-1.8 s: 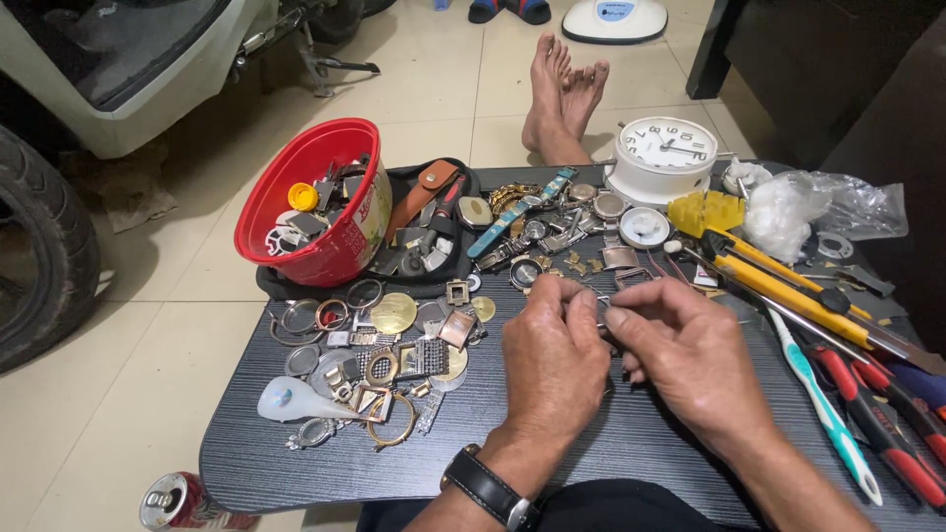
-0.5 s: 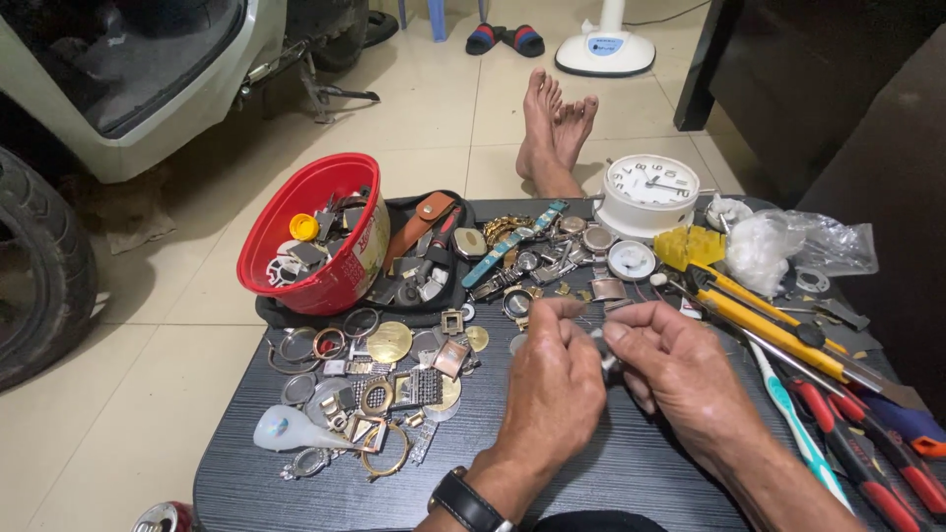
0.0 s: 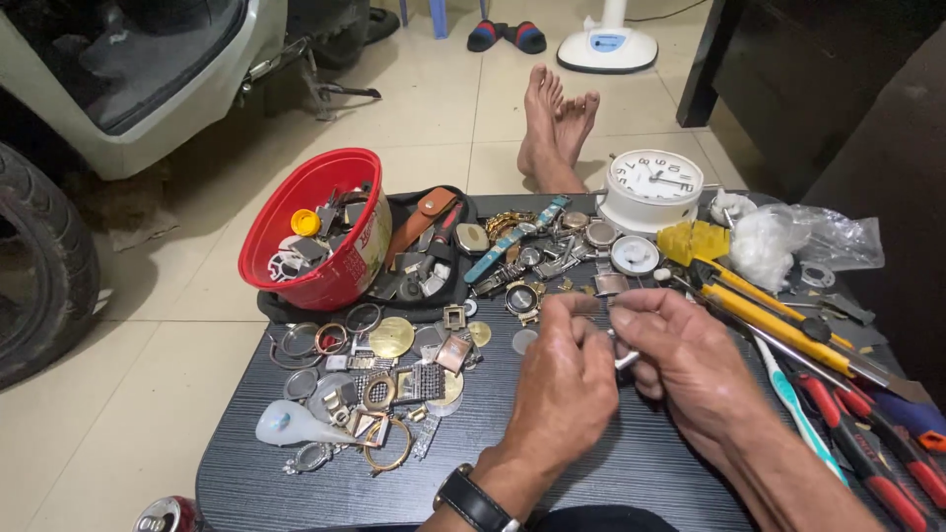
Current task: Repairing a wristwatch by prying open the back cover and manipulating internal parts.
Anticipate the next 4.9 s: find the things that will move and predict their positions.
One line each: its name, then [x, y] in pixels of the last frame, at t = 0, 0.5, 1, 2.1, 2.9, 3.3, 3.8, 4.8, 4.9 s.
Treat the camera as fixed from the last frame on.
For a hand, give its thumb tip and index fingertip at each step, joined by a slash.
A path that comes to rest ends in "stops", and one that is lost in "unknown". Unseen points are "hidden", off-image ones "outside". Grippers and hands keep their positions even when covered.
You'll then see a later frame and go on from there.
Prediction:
small gray sandpaper piece: hidden [620, 310] [615, 312] [619, 318] [622, 320] [619, 319] [625, 317] [643, 321] [646, 324]
left hand: [598, 336]/[591, 301] [606, 335]/[602, 321] [597, 338]/[600, 330] [613, 343]/[618, 340] [610, 342]/[612, 342] [611, 344]/[610, 318] [610, 340]/[619, 352] [605, 334]/[613, 340] [604, 332]/[612, 340]
right hand: [620, 320]/[613, 306] [643, 315]/[636, 295] [621, 332]/[621, 310] [630, 319]/[629, 312] [638, 329]/[637, 312] [636, 318]/[631, 309] [639, 319]/[632, 316] [658, 320]/[650, 296] [660, 322]/[644, 302]

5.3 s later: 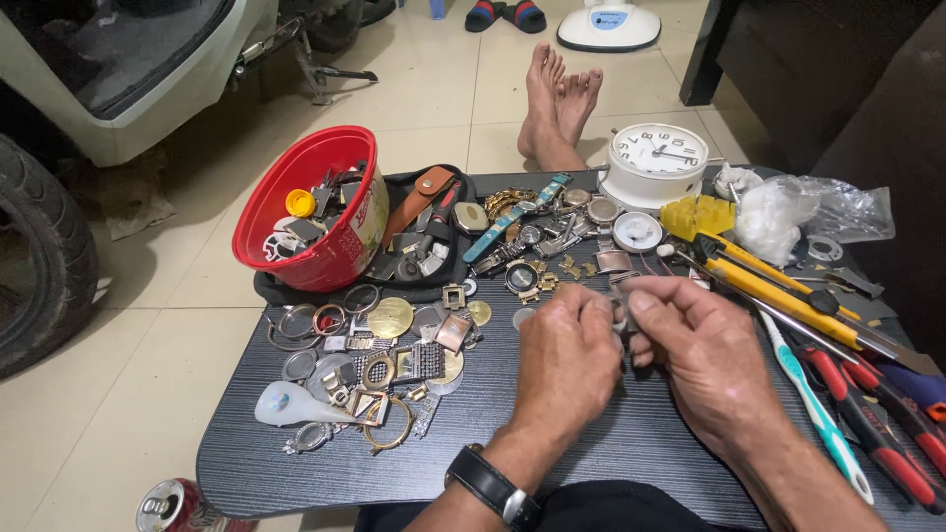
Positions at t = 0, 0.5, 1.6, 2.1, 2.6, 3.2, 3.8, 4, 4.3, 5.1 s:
square silver watch case: [618, 313] [617, 310] [609, 303] [623, 311] [634, 326] [625, 314] [631, 317] [636, 328] [634, 328] [627, 315]
left hand: [602, 307]/[614, 319] [606, 304]/[616, 317] [602, 306]/[609, 302] [608, 313]/[622, 291] [622, 318]/[632, 307] [617, 308]/[615, 308] [617, 313]/[619, 313] [617, 319]/[622, 332] [614, 320]/[617, 331] [609, 311]/[618, 314]
right hand: [637, 306]/[622, 291] [656, 285]/[645, 275] [650, 300]/[640, 275] [642, 293]/[624, 287] [641, 293]/[639, 286] [646, 295]/[639, 283] [649, 293]/[645, 272] [637, 287]/[640, 291] [637, 288]/[635, 285] [653, 278]/[645, 278]

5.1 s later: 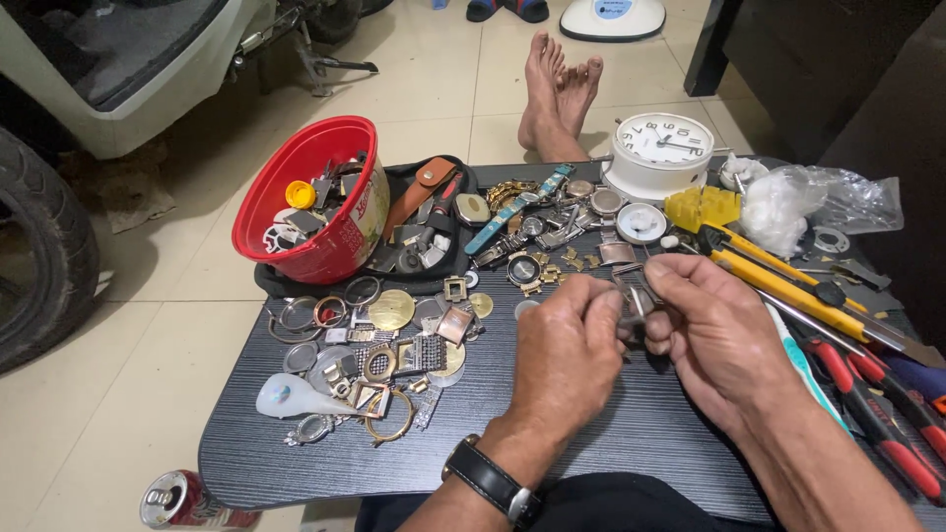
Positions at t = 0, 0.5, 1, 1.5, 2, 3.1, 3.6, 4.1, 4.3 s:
square silver watch case: [631, 306] [641, 318] [638, 321] [626, 312] [621, 302] [611, 294] [612, 303] [608, 299] [603, 298]
small gray sandpaper piece: [645, 291] [629, 281] [623, 284] [620, 287] [634, 292] [626, 290] [624, 282] [620, 287] [617, 291]
left hand: [612, 302]/[621, 305] [623, 310]/[629, 318] [618, 317]/[621, 325] [609, 307]/[620, 320] [611, 300]/[620, 302] [602, 292]/[607, 299] [603, 290]/[607, 309] [594, 292]/[608, 280] [591, 288]/[598, 275]
right hand: [657, 269]/[649, 269] [647, 272]/[641, 274] [637, 280]/[638, 270] [632, 287]/[631, 280] [645, 279]/[649, 266] [638, 286]/[635, 269] [637, 290]/[641, 266] [633, 290]/[625, 279] [628, 295]/[620, 283]

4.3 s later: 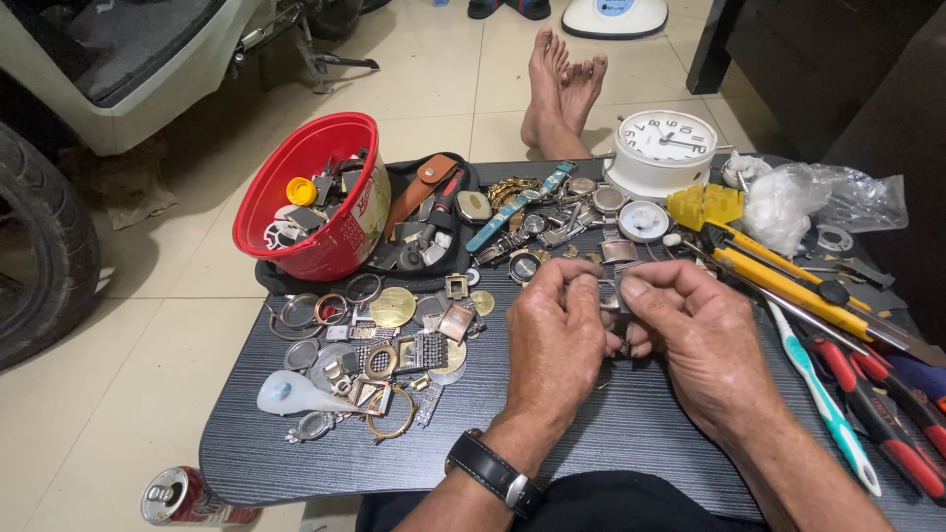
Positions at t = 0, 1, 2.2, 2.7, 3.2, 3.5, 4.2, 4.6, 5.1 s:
square silver watch case: [608, 296] [621, 301] [608, 299] [611, 295] [614, 294] [606, 287] [615, 304] [626, 309] [616, 301]
left hand: [595, 285]/[602, 272] [599, 287]/[617, 294] [595, 292]/[595, 285] [599, 286]/[603, 286] [592, 282]/[612, 284] [584, 278]/[595, 281] [595, 292]/[603, 296] [602, 298]/[606, 298] [600, 297]/[603, 287]
right hand: [632, 292]/[625, 280] [639, 276]/[644, 272] [619, 300]/[623, 297] [626, 293]/[624, 291] [632, 276]/[626, 280] [644, 276]/[643, 277] [634, 287]/[644, 278] [652, 281]/[660, 268] [635, 285]/[644, 270]

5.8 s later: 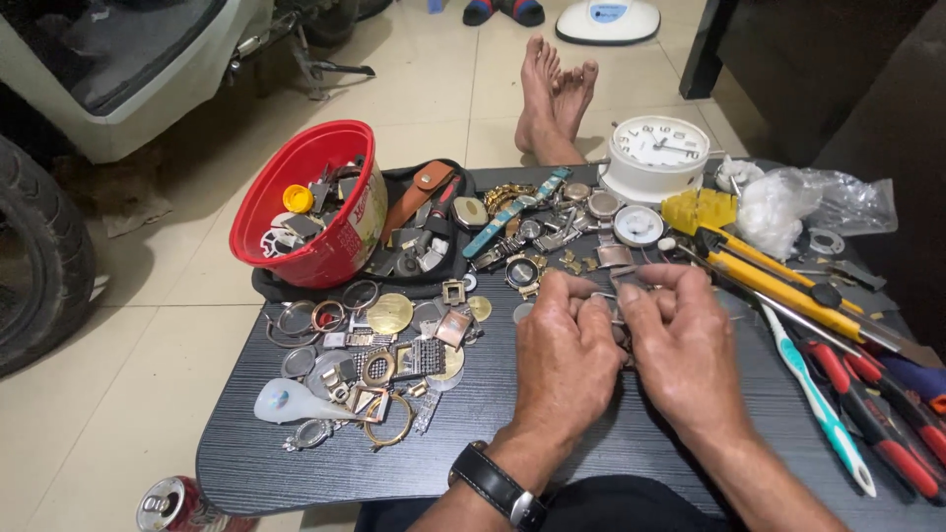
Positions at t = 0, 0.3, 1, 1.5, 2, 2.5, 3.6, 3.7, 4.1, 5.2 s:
small gray sandpaper piece: [622, 281] [624, 281] hidden hidden [622, 291] [618, 287] [637, 298] [631, 297] [623, 289] [617, 277]
left hand: [598, 305]/[598, 300] [603, 308]/[603, 301] [597, 303]/[596, 300] [590, 302]/[596, 297] [591, 301]/[602, 295] [590, 293]/[600, 297] [588, 304]/[592, 290] [592, 301]/[596, 289] [601, 303]/[618, 301] [606, 294]/[616, 301]
right hand: [633, 294]/[643, 281] [635, 295]/[646, 284] [621, 301]/[614, 301] [629, 285]/[624, 284] [635, 279]/[635, 278] [632, 286]/[632, 283] [649, 274]/[653, 273] [644, 286]/[646, 274] [636, 279]/[636, 274] [629, 275]/[624, 260]

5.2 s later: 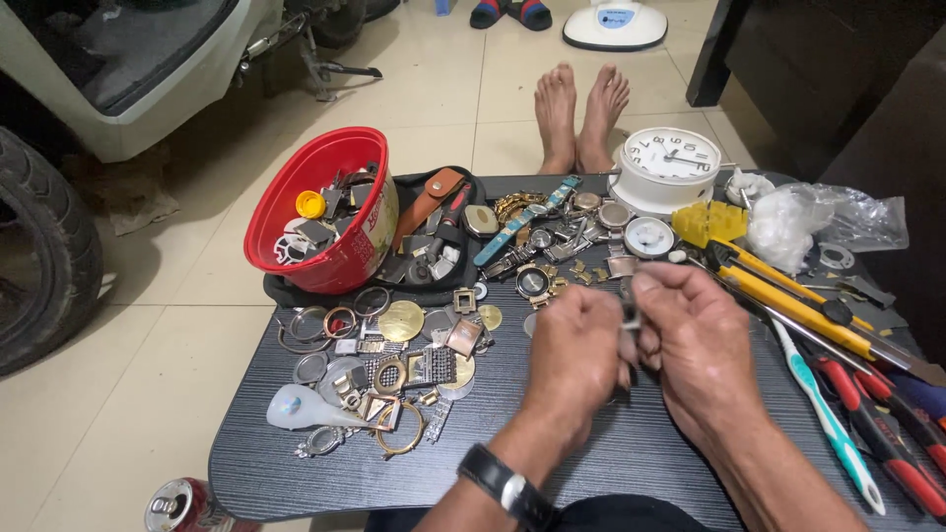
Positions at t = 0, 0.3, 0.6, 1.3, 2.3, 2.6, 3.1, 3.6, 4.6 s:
small gray sandpaper piece: [628, 288] [623, 296] [626, 297] [632, 299] [636, 302] [630, 312] [626, 318] [628, 319] [642, 323]
left hand: [617, 305]/[628, 312] [602, 295]/[611, 304] [608, 304]/[612, 313] [606, 315]/[609, 318] [611, 314]/[607, 318] [607, 310]/[602, 318] [607, 315]/[610, 323] [607, 312]/[604, 324] [625, 323]/[627, 304]
right hand: [640, 286]/[635, 271] [632, 308]/[627, 295] [625, 311]/[620, 295] [642, 311]/[640, 293] [647, 307]/[641, 296] [639, 319]/[636, 300] [639, 315]/[644, 305] [638, 323]/[640, 311] [649, 324]/[651, 318]

